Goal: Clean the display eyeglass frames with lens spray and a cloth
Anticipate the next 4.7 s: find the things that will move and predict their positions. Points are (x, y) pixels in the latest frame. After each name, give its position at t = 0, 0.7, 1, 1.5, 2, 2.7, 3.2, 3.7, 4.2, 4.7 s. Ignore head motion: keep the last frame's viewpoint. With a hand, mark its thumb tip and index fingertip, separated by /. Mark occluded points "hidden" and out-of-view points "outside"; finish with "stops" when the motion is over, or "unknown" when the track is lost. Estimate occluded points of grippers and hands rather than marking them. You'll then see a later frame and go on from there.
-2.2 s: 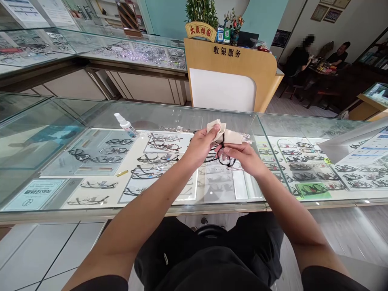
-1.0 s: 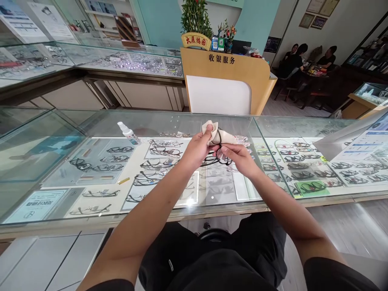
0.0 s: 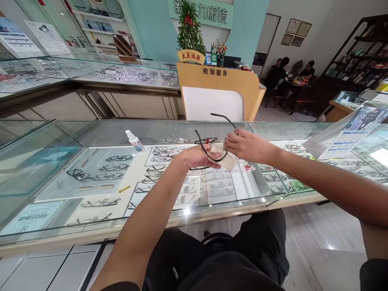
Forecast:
black-framed eyeglasses: (221, 154) (222, 156) (223, 151) (232, 121) (225, 129) (221, 134) (223, 130) stops
beige cleaning cloth: (223, 158) (225, 156) (226, 155) (209, 130) (213, 135) (218, 142) (222, 145) stops
left hand: (224, 156)/(222, 154) (230, 156)/(225, 152) (229, 145)/(225, 149) (202, 123)/(208, 124) (211, 128)/(217, 135) (223, 138)/(220, 143) (223, 138)/(224, 141) (225, 139)/(220, 146) (219, 134)/(219, 144) (220, 134)/(218, 145)
right hand: (233, 147)/(230, 151) (235, 149)/(231, 151) (235, 143)/(232, 146) (229, 125)/(225, 129) (226, 130)/(219, 129) (223, 133)/(215, 134) (224, 133)/(217, 134) (223, 133)/(216, 135) (222, 134)/(220, 142) (224, 132)/(218, 139)

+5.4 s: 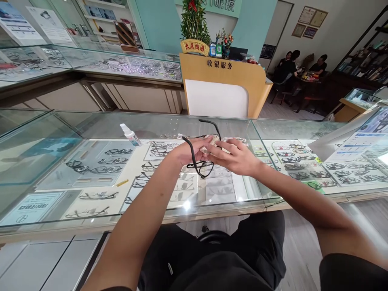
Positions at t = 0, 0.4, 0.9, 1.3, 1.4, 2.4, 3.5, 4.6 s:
black-framed eyeglasses: (205, 160) (206, 168) (206, 164) (204, 164) (206, 160) (238, 125) (221, 146) (255, 135)
beige cleaning cloth: (210, 145) (212, 149) (213, 148) (214, 148) (210, 150) (166, 173) (125, 210) (181, 207)
left hand: (214, 135)/(216, 144) (218, 158)/(216, 156) (218, 146)/(213, 150) (217, 147)/(213, 152) unknown
right hand: (217, 161)/(201, 161) (217, 162)/(203, 162) (217, 160)/(207, 158) (214, 163)/(205, 161) (215, 160)/(207, 157) (238, 138)/(231, 136) (227, 152)/(226, 152) (253, 139)/(258, 145)

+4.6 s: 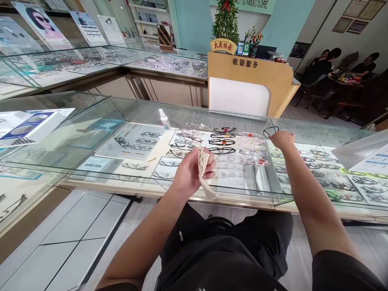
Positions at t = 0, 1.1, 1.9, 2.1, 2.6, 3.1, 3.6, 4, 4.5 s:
beige cleaning cloth: (204, 170) hidden (221, 161) (221, 171) (217, 177) (220, 177) (216, 176) (212, 167) (176, 167)
right hand: (270, 136)/(273, 143) (222, 156)/(227, 160) (221, 162)/(218, 157) (222, 164)/(223, 165) (222, 165)/(224, 167) (222, 162)/(228, 166) (221, 173)/(231, 176) (223, 163)/(233, 168) (173, 173)/(184, 177)

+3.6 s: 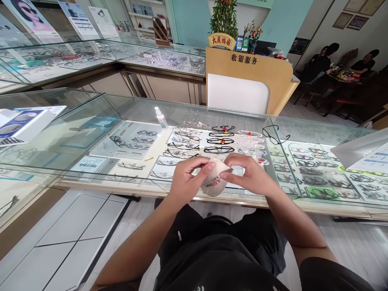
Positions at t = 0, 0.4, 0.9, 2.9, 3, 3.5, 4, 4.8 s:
black-framed eyeglasses: (275, 136) (275, 136) hidden (269, 127) (269, 122) (240, 120) (230, 129) (229, 132)
beige cleaning cloth: (215, 178) (210, 169) (175, 169) (116, 160) stops
left hand: (213, 164)/(214, 168) (192, 155)/(193, 160) (156, 154)/(165, 163) (140, 135)/(131, 128) (157, 134)/(150, 125) (223, 127)/(220, 111) (222, 129)/(223, 120) (221, 127)/(221, 124)
right hand: (219, 174)/(230, 177) (222, 164)/(232, 170) (168, 176)/(181, 180) (273, 133)/(272, 134) (276, 127)/(273, 128) (252, 121)/(248, 124) (243, 130)/(240, 133) (242, 132)/(239, 134)

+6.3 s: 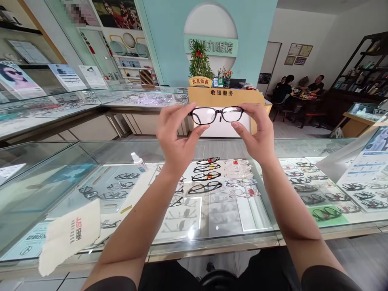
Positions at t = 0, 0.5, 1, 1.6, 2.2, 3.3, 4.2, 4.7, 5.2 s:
black-framed eyeglasses: (218, 115) (216, 114) (218, 115) (216, 116) (216, 114) (212, 117) (210, 118) (211, 118) (213, 120)
left hand: (209, 126)/(195, 106) (210, 122)/(198, 107) (209, 123)/(197, 112) (211, 124)/(193, 117) (211, 126)/(193, 113) (210, 127)/(188, 112) (210, 127)/(188, 114) (207, 124)/(190, 115) (208, 128)/(193, 112)
right hand: (234, 123)/(236, 110) (231, 123)/(234, 111) (231, 122)/(234, 111) (231, 122)/(234, 111) (231, 123)/(237, 108) (225, 126)/(230, 113) (224, 128)/(230, 114) (236, 121)/(238, 117) (234, 119)/(231, 121)

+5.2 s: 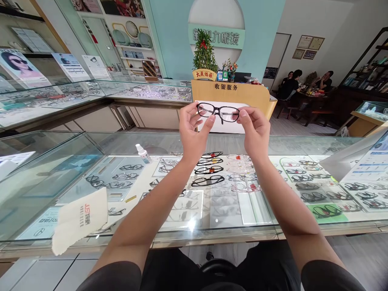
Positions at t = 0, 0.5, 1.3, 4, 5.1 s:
black-framed eyeglasses: (218, 112) (218, 115) (222, 124) (213, 190) (211, 188)
left hand: (213, 120)/(198, 104) (216, 120)/(200, 103) (221, 129)/(217, 104) (211, 191)/(210, 195) (209, 188)/(207, 191)
right hand: (241, 112)/(237, 114) (239, 112)/(237, 114) (226, 127)/(226, 128) (242, 118)/(247, 126) (237, 126)/(246, 134)

